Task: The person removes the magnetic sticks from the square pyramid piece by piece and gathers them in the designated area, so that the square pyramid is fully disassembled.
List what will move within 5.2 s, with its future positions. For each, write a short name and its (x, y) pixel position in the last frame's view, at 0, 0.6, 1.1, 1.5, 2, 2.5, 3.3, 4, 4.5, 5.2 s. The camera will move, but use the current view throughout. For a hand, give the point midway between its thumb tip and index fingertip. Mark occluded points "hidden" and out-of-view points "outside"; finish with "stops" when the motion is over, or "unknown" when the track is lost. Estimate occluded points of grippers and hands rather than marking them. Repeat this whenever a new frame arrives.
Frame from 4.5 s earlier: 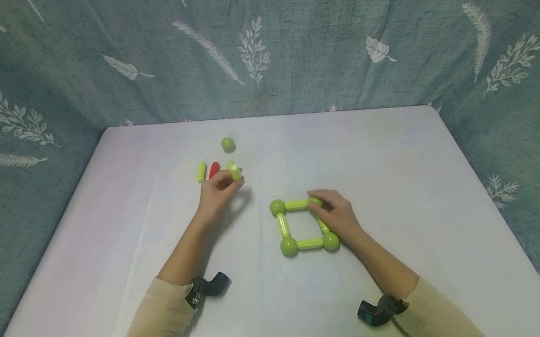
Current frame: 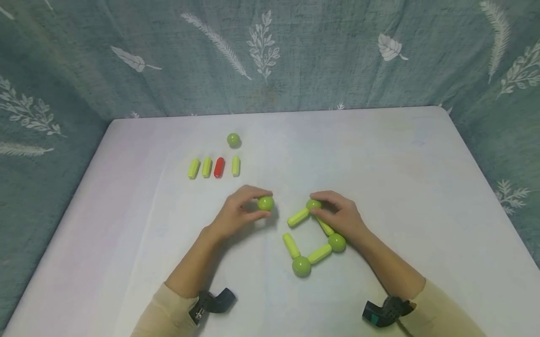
green magnetic ball: (266, 203) (213, 139) stops
lime green magnetic stick: (298, 217) (298, 217) (298, 217) (298, 217) (298, 217) (298, 216) (268, 212) (235, 213) (235, 194) (235, 194)
left hand: (263, 205) (208, 136) (209, 138) (208, 137) (264, 173) (299, 213) (270, 211) (234, 214) (234, 196) (234, 193)

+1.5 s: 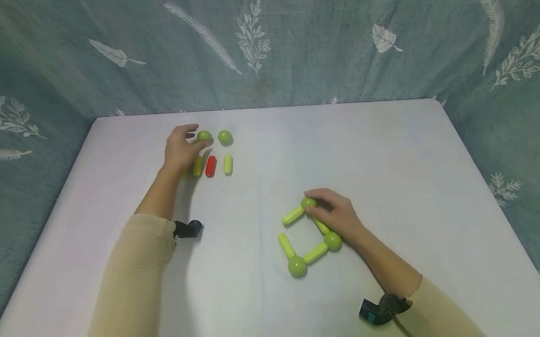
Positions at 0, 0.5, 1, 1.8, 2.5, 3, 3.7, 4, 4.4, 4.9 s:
lime green magnetic stick: (293, 216) (293, 216) (292, 215) (262, 212) (227, 213) (228, 194) stops
green magnetic ball: (309, 204) (307, 206) (307, 205) (311, 204) (310, 203) (310, 204) (308, 203) (293, 204) (280, 217) (271, 215)
lime green magnetic stick: (321, 225) (321, 225) (321, 225) (321, 225) (321, 225) (321, 225) (321, 225) (305, 217) (298, 220) (291, 217)
green magnetic ball: (332, 241) (332, 241) (332, 241) (332, 241) (332, 241) (332, 241) (332, 241) (322, 240) (318, 222) (323, 214)
lime green magnetic stick: (316, 253) (316, 253) (316, 253) (316, 253) (316, 253) (316, 253) (316, 253) (309, 251) (320, 249) (327, 237)
green magnetic ball: (297, 266) (297, 266) (297, 266) (297, 266) (297, 266) (297, 266) (297, 266) (294, 270) (320, 272) (331, 258)
lime green magnetic stick: (286, 245) (286, 245) (286, 245) (286, 245) (286, 245) (286, 245) (286, 245) (280, 252) (297, 268) (309, 257)
left hand: (197, 135) (257, 171) (293, 212) (264, 210) (227, 215) (226, 196) (226, 193) (265, 207) (279, 219) (271, 217)
right hand: (299, 205) (297, 206) (297, 206) (300, 203) (300, 203) (299, 203) (301, 202) (294, 213) (290, 220) (298, 216)

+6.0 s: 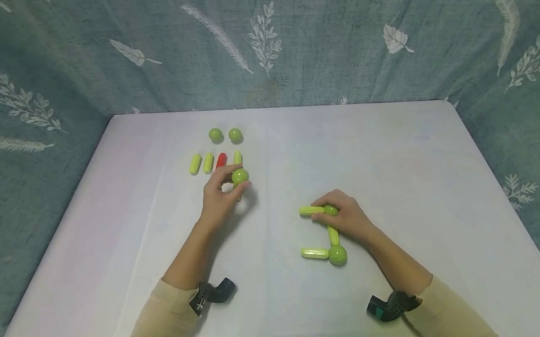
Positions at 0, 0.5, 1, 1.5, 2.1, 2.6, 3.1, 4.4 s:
green magnetic ball: (240, 177) (190, 139) (197, 136) (195, 138) (195, 139) (196, 135) stops
left hand: (239, 176) (187, 135) (192, 133) (188, 137) (190, 137) (189, 132) (189, 133) (298, 211)

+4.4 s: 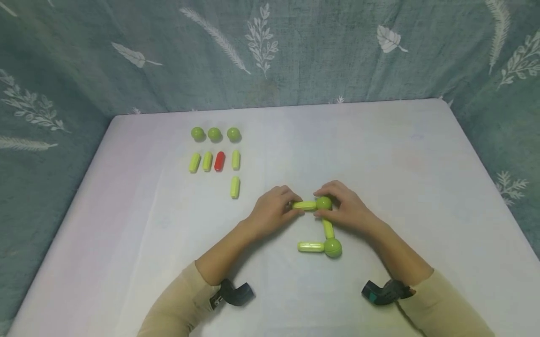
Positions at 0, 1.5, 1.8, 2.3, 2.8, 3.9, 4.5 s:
lime green magnetic stick: (305, 206) (239, 191) (217, 187) stops
green magnetic ball: (323, 204) (315, 201) (315, 201) (313, 202) (309, 211) (281, 221) (283, 220)
lime green magnetic stick: (328, 227) (328, 209) (329, 209) (328, 210) (327, 215) (300, 216) (302, 217)
green magnetic ball: (332, 248) hidden hidden hidden hidden (317, 214) (318, 214)
lime green magnetic stick: (311, 247) (334, 242) (335, 242) (334, 243) (339, 245) (321, 238) (322, 238)
left hand: (294, 208) (235, 193) (212, 187) (211, 188) (209, 187) (280, 222) (281, 222)
right hand: (308, 205) (307, 201) (308, 201) (307, 202) (307, 212) (291, 218) (291, 219)

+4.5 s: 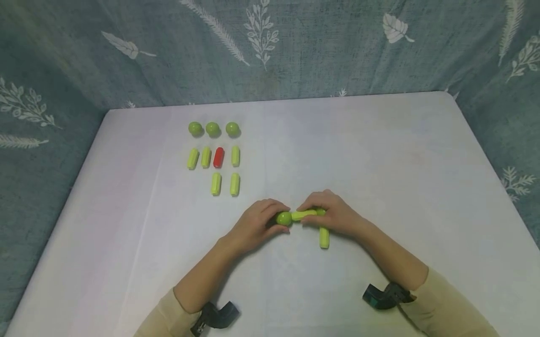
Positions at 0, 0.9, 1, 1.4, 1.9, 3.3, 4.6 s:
green magnetic ball: (284, 219) (190, 146) (182, 139) (170, 135) stops
green magnetic ball: (321, 213) (324, 212) (325, 212) (327, 212) (327, 212) (328, 211) (308, 206)
lime green magnetic stick: (324, 237) (327, 236) (327, 236) (327, 236) (327, 236) (331, 235) (326, 210)
left hand: (283, 220) (189, 146) (178, 138) (167, 134) (171, 130) (177, 171) (294, 213)
right hand: (293, 218) (296, 217) (296, 216) (298, 217) (298, 217) (311, 210) (303, 207)

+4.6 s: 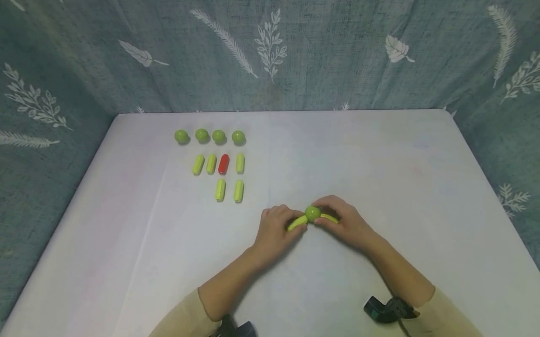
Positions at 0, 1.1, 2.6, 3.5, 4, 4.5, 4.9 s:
lime green magnetic stick: (297, 223) (219, 183) (206, 190) stops
green magnetic ball: (312, 213) (318, 224) (324, 214) (319, 214) (306, 192) (282, 158) (267, 142)
lime green magnetic stick: (330, 218) (319, 204) (305, 213) (268, 224) (203, 230) (185, 194) (188, 189)
left hand: (298, 220) (218, 179) (268, 198) (267, 223) (202, 226) (181, 190) (185, 183)
right hand: (307, 214) (311, 219) (310, 216) (309, 216) (294, 193) (270, 158) (253, 141)

